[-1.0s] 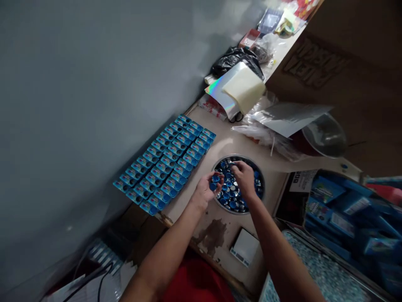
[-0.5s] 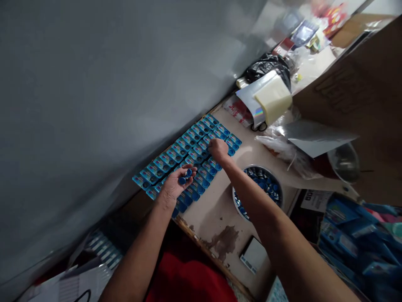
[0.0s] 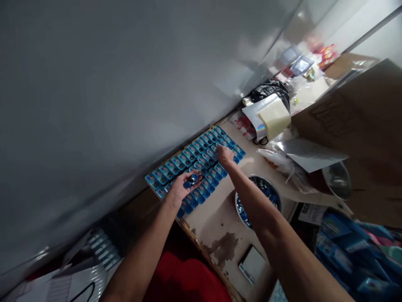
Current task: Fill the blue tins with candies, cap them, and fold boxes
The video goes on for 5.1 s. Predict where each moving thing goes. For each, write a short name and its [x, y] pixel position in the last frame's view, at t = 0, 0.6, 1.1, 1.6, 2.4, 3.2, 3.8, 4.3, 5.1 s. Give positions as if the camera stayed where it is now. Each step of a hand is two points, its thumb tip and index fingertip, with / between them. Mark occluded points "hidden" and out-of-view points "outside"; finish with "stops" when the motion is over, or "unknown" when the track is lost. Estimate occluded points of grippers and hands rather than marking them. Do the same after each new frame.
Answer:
handful of blue caps: [191, 180] [195, 181] [194, 174] [198, 180] [192, 174] [183, 175] [182, 183] [178, 181] [172, 189]
left hand: [191, 173]/[195, 170] [199, 174]/[199, 172] [195, 171]/[199, 167] [200, 175]/[200, 170] [192, 165]/[193, 168] [180, 168]/[186, 165] [181, 178]/[183, 172] [174, 176]/[180, 170] [171, 186]/[169, 181]
right hand: [212, 154]/[214, 152] [214, 167]/[212, 167] [211, 158]/[213, 155] [203, 175]/[202, 176] [202, 163]/[201, 161] [203, 168]/[205, 164] [189, 183]/[186, 183] [199, 172]/[200, 168] [195, 179]/[195, 179]

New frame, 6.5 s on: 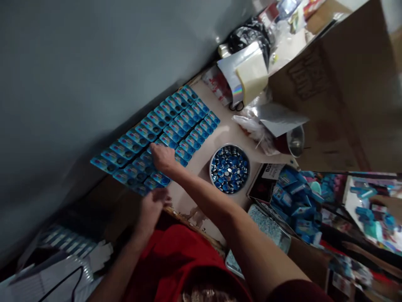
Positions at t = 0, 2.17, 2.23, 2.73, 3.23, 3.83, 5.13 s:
handful of blue caps: hidden hidden [201, 196] [112, 215] [128, 209] [114, 202] [101, 202]
right hand: [155, 156]/[152, 151] [207, 179]/[208, 167] [190, 179]/[189, 169] [151, 168]/[153, 162] [136, 202]/[126, 205] [144, 174]/[144, 166] [112, 190]/[114, 186]

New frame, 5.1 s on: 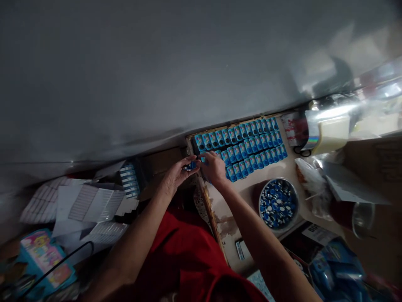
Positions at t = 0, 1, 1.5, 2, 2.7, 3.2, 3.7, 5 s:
handful of blue caps: [191, 165] [190, 158] [197, 155] [198, 156] [203, 152] [210, 152] [213, 153] hidden
left hand: [190, 163]/[193, 159] [188, 154]/[190, 151] [196, 148]/[195, 148] [202, 151]/[200, 151] [208, 147]/[205, 147] [218, 146]/[213, 148] [214, 149]/[214, 148] [226, 152]/[226, 138]
right hand: [200, 162]/[200, 160] [199, 150]/[197, 149] [211, 146]/[211, 146] [206, 152]/[204, 150] [217, 144]/[217, 140] [222, 146]/[220, 144] [223, 148]/[220, 144] [228, 145]/[227, 145]

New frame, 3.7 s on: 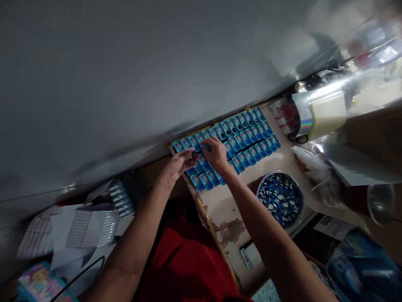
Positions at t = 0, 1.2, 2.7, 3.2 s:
left hand: [193, 152]/[194, 151] [206, 153]/[204, 138] [238, 186]/[241, 184] [237, 186]/[238, 184]
right hand: [204, 149]/[200, 145] [208, 146]/[208, 145] [279, 195]/[273, 192] [266, 171]/[264, 170]

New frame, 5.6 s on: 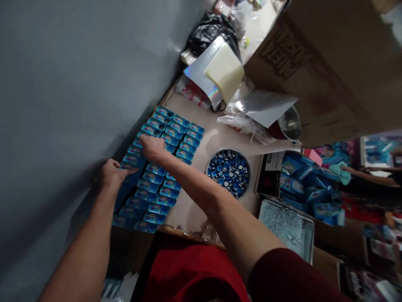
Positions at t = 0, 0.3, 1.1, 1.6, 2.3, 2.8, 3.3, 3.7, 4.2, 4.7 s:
handful of blue and silver caps: hidden hidden [220, 172] [219, 170] [186, 167] [123, 167] [135, 170] [144, 172] [137, 166] [156, 164]

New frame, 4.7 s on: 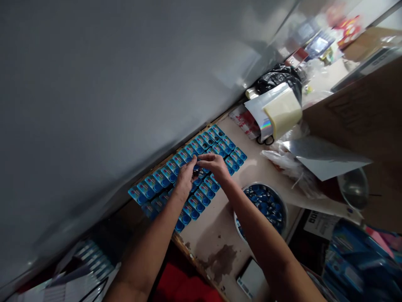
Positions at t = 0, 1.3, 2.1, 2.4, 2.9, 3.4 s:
handful of blue and silver caps: [197, 171] [195, 165] [193, 159] [196, 164] [194, 160] [194, 154]
left hand: [195, 155]/[197, 161] [186, 154]/[198, 157] [194, 152]/[196, 150] [199, 158]/[202, 153] [195, 152]/[197, 151] [199, 154]/[196, 148]
right hand: [198, 160]/[198, 159] [209, 148]/[205, 146] [201, 156]/[199, 154] [204, 163]/[203, 158] [219, 138]/[219, 135] [208, 144]/[211, 144]

